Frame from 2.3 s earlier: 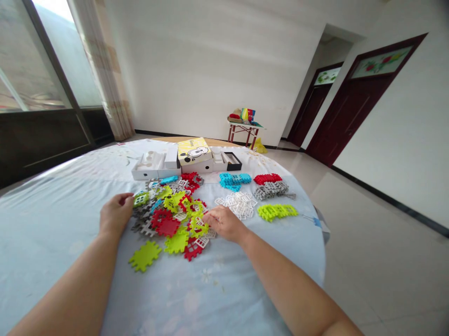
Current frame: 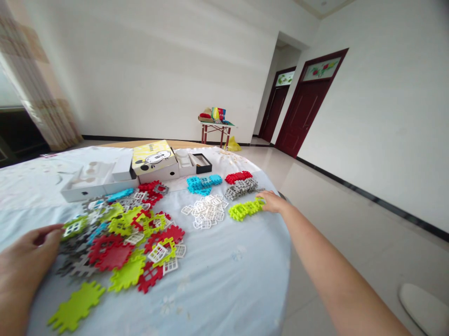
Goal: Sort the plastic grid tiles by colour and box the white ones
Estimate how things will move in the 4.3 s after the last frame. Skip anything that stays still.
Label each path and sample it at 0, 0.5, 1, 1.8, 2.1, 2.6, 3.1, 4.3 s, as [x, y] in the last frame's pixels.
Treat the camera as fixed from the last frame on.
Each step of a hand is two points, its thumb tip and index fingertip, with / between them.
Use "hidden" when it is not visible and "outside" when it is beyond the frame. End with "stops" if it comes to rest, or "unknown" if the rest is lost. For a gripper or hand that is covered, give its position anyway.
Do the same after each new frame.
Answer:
white grid tile: [159, 253] [159, 253] [159, 253] [159, 253] [159, 253] [149, 260] [191, 209] hidden
lime green frame tile: [165, 252] [165, 252] [165, 252] [165, 252] [165, 252] [165, 252] [165, 252] [168, 240]
right hand: [265, 207]/[255, 198] [260, 202]/[253, 197] [258, 205]/[250, 199] [200, 226]/[199, 210] [187, 223]/[185, 213] [155, 272]/[154, 251] [191, 214]/[190, 200] [174, 251]/[177, 237]

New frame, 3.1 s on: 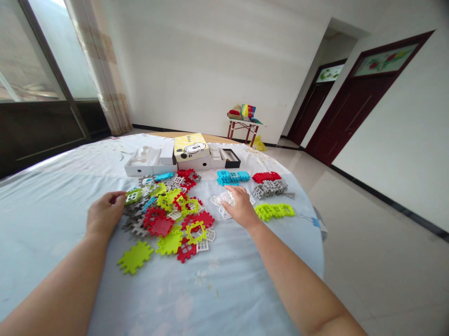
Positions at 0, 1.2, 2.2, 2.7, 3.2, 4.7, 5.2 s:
lime green frame tile: [196, 231] [201, 221] [219, 207] [269, 195] [290, 201] hidden hidden
red window tile: [205, 219] [205, 219] [205, 219] [205, 219] [205, 219] [266, 174] [266, 169]
right hand: [222, 203]/[222, 189] [206, 232]/[208, 220] [213, 219]/[216, 199] [265, 198]/[271, 190] [285, 197]/[291, 197] [265, 176]/[269, 170] [260, 170]/[264, 166]

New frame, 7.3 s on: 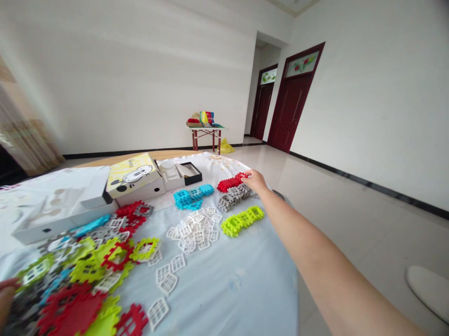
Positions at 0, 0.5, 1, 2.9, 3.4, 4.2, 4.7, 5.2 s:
lime green frame tile: [145, 248] [145, 248] [145, 248] [205, 253] [254, 208] hidden hidden hidden
white grid tile: hidden hidden hidden [178, 262] [178, 262] [177, 270] [177, 262] [175, 237]
right hand: [242, 179]/[244, 174] [233, 178]/[233, 172] [194, 236]/[192, 229] [206, 269]/[200, 242] [256, 216]/[248, 203] [175, 289]/[165, 278] [171, 271]/[173, 272] [168, 254]/[165, 247]

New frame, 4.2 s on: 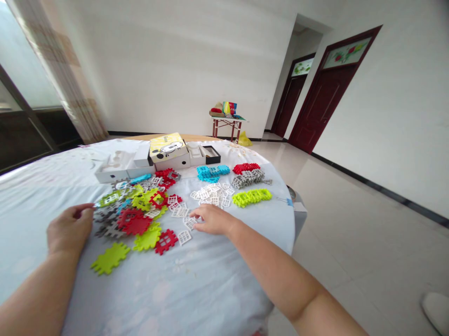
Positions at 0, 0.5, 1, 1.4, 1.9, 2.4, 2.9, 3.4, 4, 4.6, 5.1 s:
white arched grid tile: [184, 237] [184, 237] [184, 237] [184, 237] [184, 237] [184, 237] [184, 237] [184, 237] [183, 235] [181, 194] hidden
white grid tile: [196, 218] [196, 213] [196, 196] hidden hidden hidden hidden hidden hidden hidden hidden
white grid tile: [191, 224] [191, 224] [191, 224] [186, 215] [192, 218] [192, 218] [192, 218] [198, 208] [202, 212] stops
left hand: [94, 209]/[93, 207] [93, 210]/[94, 207] [93, 210]/[94, 207] [94, 209]/[95, 207] [95, 209]/[97, 206] [95, 208]/[97, 206] [95, 208]/[98, 206] [165, 211]/[166, 205] [185, 243]/[183, 237] [189, 195]/[185, 190] [176, 210]/[173, 209]
right hand: [195, 227]/[189, 219] [193, 215]/[194, 217] [191, 205]/[189, 200] [183, 221]/[181, 210] [202, 197]/[200, 191] [177, 219]/[180, 212] [197, 206]/[195, 200] [195, 213]/[190, 203] [208, 201]/[205, 195] [212, 198]/[210, 193] [210, 201]/[206, 197]

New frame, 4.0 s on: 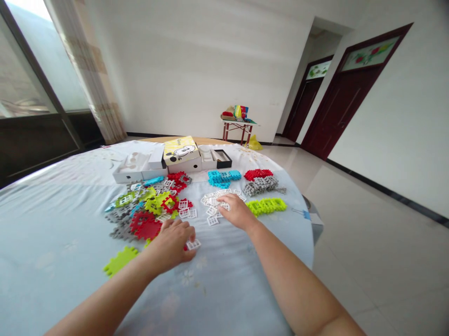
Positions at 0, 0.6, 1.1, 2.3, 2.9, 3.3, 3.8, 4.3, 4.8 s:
white arched grid tile: [193, 244] [193, 200] hidden hidden hidden hidden hidden hidden hidden
white grid tile: [192, 214] [192, 214] [192, 214] [192, 212] [191, 213] [192, 212] [192, 211] [188, 190] hidden
left hand: [194, 252]/[192, 245] [200, 201]/[197, 196] [186, 215]/[183, 213] [196, 218]/[194, 212] [191, 221]/[193, 213] [193, 220]/[195, 212] [193, 221]/[194, 212] [193, 194]/[193, 185] [181, 206]/[186, 204]
right hand: [219, 208]/[216, 202] [223, 205]/[221, 200] [221, 208]/[217, 203] [222, 207]/[219, 203] [223, 208]/[219, 204] [223, 206]/[220, 202] [223, 206]/[220, 202] [227, 209]/[223, 205] [227, 212]/[223, 209]

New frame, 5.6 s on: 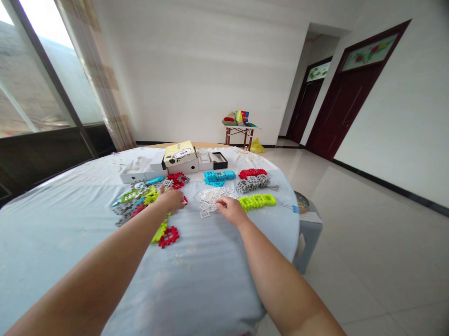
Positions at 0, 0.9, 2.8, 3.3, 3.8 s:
red window tile: [168, 237] [168, 237] [264, 165] [260, 168] [251, 171]
left hand: [184, 205]/[182, 205] [185, 207]/[188, 196] unknown
right hand: [218, 206]/[215, 203] [218, 205]/[214, 202] [262, 170]/[267, 166] [258, 168]/[260, 166] [254, 171]/[251, 171]

